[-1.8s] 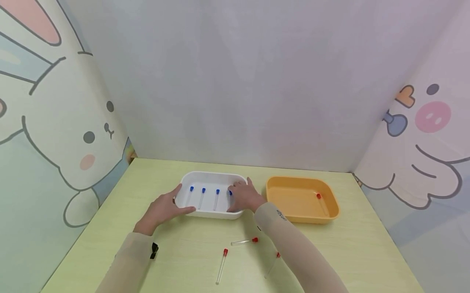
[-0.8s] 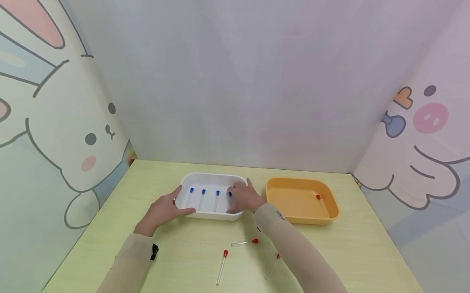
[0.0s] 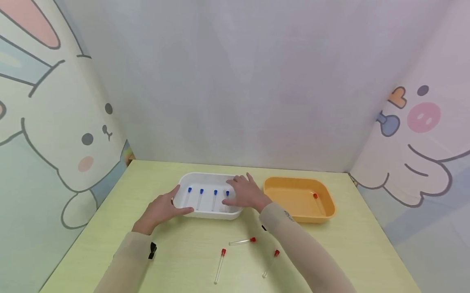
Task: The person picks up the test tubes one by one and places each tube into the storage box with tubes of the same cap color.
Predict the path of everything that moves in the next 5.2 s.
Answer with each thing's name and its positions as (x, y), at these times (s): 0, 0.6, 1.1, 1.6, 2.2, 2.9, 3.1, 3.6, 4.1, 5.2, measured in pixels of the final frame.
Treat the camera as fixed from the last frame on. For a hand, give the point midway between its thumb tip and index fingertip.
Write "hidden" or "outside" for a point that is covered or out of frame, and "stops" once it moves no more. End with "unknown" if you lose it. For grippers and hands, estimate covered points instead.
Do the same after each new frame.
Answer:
left hand: (183, 200) (182, 200) (184, 197) (191, 196) (206, 203) (215, 225) (218, 234) (219, 258) (222, 270) (225, 272)
right hand: (224, 194) (236, 192) (247, 191) (258, 191) (280, 190) (304, 190) (311, 192) (325, 194) (330, 197) (334, 199)

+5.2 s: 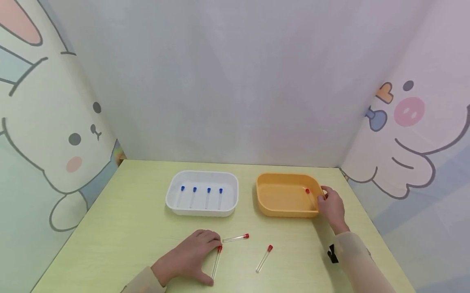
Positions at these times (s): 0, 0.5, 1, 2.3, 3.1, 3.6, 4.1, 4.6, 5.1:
red-capped test tube: (217, 263) (227, 252) (244, 240) (285, 199) (296, 193) (302, 195) (299, 197) stops
left hand: (218, 269) (227, 257) (245, 244) (288, 202) (299, 195) (305, 198) (303, 201) stops

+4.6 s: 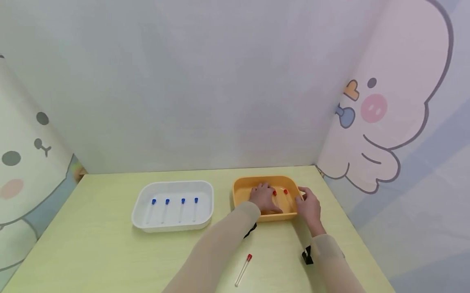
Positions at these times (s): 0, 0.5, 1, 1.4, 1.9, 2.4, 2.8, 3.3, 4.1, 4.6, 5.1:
left hand: (281, 205) (280, 203) (280, 203) (281, 201) (278, 194) (271, 192) (262, 202) (257, 223) (250, 268) (250, 277) (248, 278)

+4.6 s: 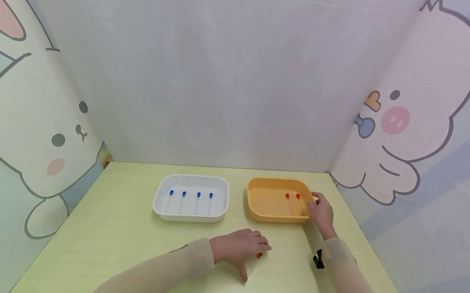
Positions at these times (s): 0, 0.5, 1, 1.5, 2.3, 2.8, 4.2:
red-capped test tube: (253, 266) (253, 266) (254, 267) (257, 262) (274, 215) (275, 198) (275, 203)
left hand: (260, 271) (258, 273) (256, 277) (260, 272) (278, 219) (279, 200) (281, 204)

